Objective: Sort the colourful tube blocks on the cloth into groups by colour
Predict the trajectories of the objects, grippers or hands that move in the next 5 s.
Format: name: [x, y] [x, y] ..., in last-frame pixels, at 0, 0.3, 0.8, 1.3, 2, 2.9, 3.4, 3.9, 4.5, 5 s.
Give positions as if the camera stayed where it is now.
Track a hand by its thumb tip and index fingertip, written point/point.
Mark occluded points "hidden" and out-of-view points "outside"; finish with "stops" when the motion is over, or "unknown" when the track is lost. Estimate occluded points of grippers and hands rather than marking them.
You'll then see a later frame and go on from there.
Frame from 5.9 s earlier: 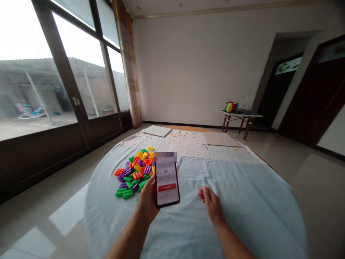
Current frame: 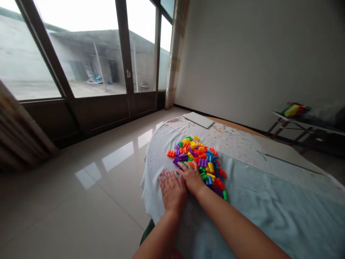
pile of colourful tube blocks: [199, 163] [202, 160] [209, 162] [209, 157] [227, 165] [232, 167] [223, 166] [234, 170] [235, 172] [237, 174]
left hand: [180, 178]/[171, 172] [181, 178]/[170, 172] [172, 164]/[166, 158] [168, 162]/[163, 155] [167, 158]/[160, 154] [213, 145]/[209, 142] [206, 141]/[202, 139] [208, 150]/[206, 149] [216, 145]/[214, 143] [226, 154]/[225, 154]
right hand: [178, 176]/[175, 171] [195, 182]/[195, 177] [240, 187]/[237, 184] [170, 156]/[171, 149] [246, 183]/[244, 173] [281, 205]/[281, 195] unknown

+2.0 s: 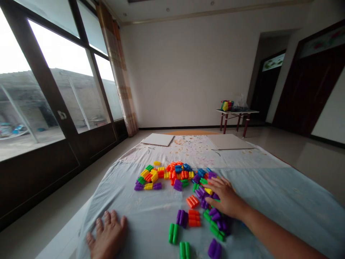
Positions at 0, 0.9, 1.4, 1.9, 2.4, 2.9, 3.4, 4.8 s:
pile of colourful tube blocks: [186, 189] [194, 184] [191, 184] [195, 188] [198, 190] [200, 190] [199, 197] [190, 204]
left hand: [120, 217]/[112, 213] [173, 167]/[170, 164] [167, 164]/[164, 163] [167, 177]/[167, 175] [175, 167]/[174, 163] [186, 173]/[187, 171] unknown
right hand: [208, 198]/[204, 187] [242, 202]/[239, 190] unknown

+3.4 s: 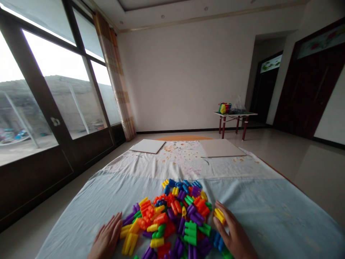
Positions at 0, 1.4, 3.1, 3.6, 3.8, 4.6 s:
pile of colourful tube blocks: [172, 219] [163, 226] [163, 228] [158, 230] [158, 232] [154, 234]
right hand: [216, 220]/[215, 206] [211, 216]/[211, 206] [254, 258]/[254, 234] [181, 243]/[190, 218] [184, 233]/[189, 213] outside/[188, 246]

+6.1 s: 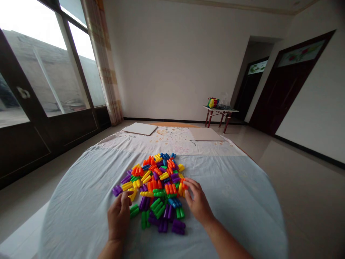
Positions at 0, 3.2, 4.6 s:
green tube block: hidden [202, 191] [194, 159]
left hand: [127, 193]/[132, 194] [127, 191]/[150, 185] [139, 189]/[145, 190]
right hand: [187, 191]/[183, 183] [205, 190]/[203, 183] [192, 166]/[190, 162]

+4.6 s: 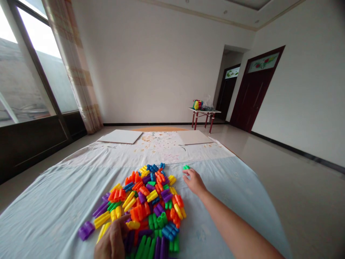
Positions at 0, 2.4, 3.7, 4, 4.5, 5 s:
yellow tube block: [172, 180] [211, 168] stops
orange tube block: [177, 201] [177, 201] [176, 204] [189, 204] [195, 195] [221, 184]
left hand: [118, 225]/[128, 221] [119, 222]/[127, 220] [139, 227]/[142, 219] [124, 226]/[129, 222] [118, 222]/[121, 218] [120, 223]/[122, 218]
right hand: [185, 176]/[182, 172] [215, 169]/[213, 167] [177, 198]/[174, 198] [191, 198]/[189, 196] [196, 200]/[191, 190] [219, 184]/[221, 184]

